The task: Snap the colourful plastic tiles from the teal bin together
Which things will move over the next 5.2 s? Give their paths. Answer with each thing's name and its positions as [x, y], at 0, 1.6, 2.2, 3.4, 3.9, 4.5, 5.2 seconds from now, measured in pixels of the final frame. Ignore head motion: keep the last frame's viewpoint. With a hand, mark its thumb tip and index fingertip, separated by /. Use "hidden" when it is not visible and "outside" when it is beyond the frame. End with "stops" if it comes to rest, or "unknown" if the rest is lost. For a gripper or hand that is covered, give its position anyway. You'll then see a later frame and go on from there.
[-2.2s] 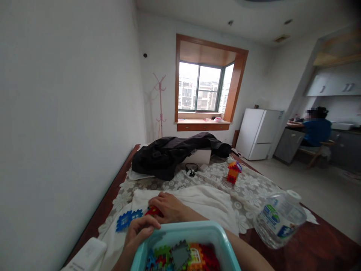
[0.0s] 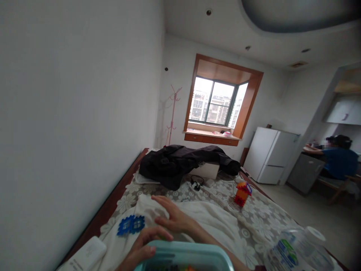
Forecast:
blue and multicoloured tile cluster: [131, 225] [131, 225] [134, 218] [189, 226] [186, 225] [186, 220] [183, 222]
left hand: [154, 245]/[166, 238] [154, 220]/[163, 230] [135, 229]/[142, 210] [186, 245]/[189, 218] [185, 240]/[186, 222] [183, 225]/[181, 220] [184, 231]/[180, 224]

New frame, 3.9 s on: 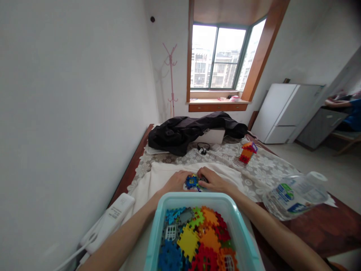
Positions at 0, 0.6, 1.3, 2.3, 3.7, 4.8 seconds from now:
blue and multicoloured tile cluster: [193, 181] [193, 178] [190, 179] [186, 173] [189, 175] [187, 174]
left hand: [193, 191]/[194, 179] [191, 181]/[189, 178] [192, 185]/[188, 181] [183, 176]/[187, 175] [191, 184]/[190, 171] [182, 177]/[186, 166]
right hand: [198, 183]/[200, 180] [198, 182]/[198, 175] [197, 178]/[199, 175] [195, 195]/[192, 187] [190, 181]/[192, 175] [188, 184]/[190, 178]

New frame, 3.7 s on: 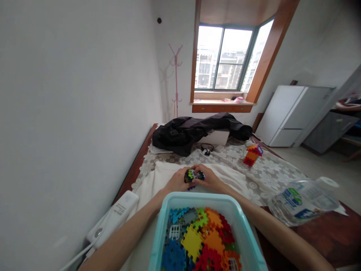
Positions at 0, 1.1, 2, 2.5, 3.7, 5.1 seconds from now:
left hand: [195, 184]/[193, 171] [185, 177]/[189, 166] [183, 177]/[190, 164] [183, 175]/[188, 167] [185, 178]/[190, 167] [187, 177]/[193, 170]
right hand: [193, 181]/[195, 175] [191, 184]/[193, 178] [190, 190]/[188, 185] [190, 191]/[187, 184] [190, 192]/[189, 184] [195, 179]/[193, 173]

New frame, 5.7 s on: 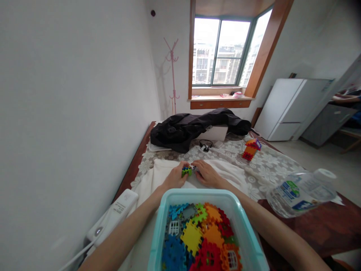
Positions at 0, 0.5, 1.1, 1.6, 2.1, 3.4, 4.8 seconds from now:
left hand: [185, 176]/[190, 167] [185, 176]/[190, 168] [191, 177]/[193, 171] [191, 177]/[193, 173] [188, 172]/[189, 170] stops

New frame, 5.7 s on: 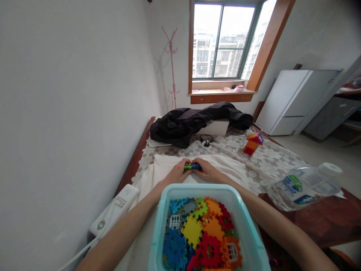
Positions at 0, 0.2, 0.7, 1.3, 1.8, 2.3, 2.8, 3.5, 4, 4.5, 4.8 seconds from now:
right hand: [195, 171]/[192, 166] [195, 171]/[191, 166] [196, 171]/[192, 166] [195, 169]/[192, 166] [199, 170]/[193, 163] [195, 167]/[192, 164] [200, 158]/[201, 157] [197, 160]/[196, 158] [195, 170]/[195, 165] [196, 167]/[194, 164] [195, 167]/[194, 163]

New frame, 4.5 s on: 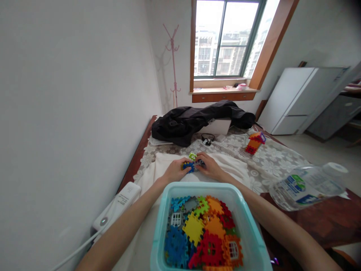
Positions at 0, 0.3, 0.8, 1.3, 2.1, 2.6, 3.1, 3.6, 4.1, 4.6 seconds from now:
lime green window tile: [192, 157] [193, 155] [193, 157] [193, 157] [193, 156] [194, 155] [194, 155] [192, 155] [197, 157] [201, 154]
left hand: [190, 169]/[193, 164] [190, 168]/[193, 163] [191, 170]/[194, 165] [189, 167]/[190, 164] [186, 163]/[189, 159] [186, 165]/[190, 162] [187, 164]/[188, 161] [191, 171]/[193, 168] [190, 176]/[192, 172] [193, 174]/[196, 170]
right hand: [197, 165]/[195, 162] [196, 165]/[195, 161] [194, 169]/[195, 166] [195, 166]/[194, 164] [197, 166]/[195, 164] [197, 164]/[196, 163] [197, 164]/[196, 164] [198, 164]/[194, 161] [204, 159]/[198, 154] [208, 155]/[202, 151]

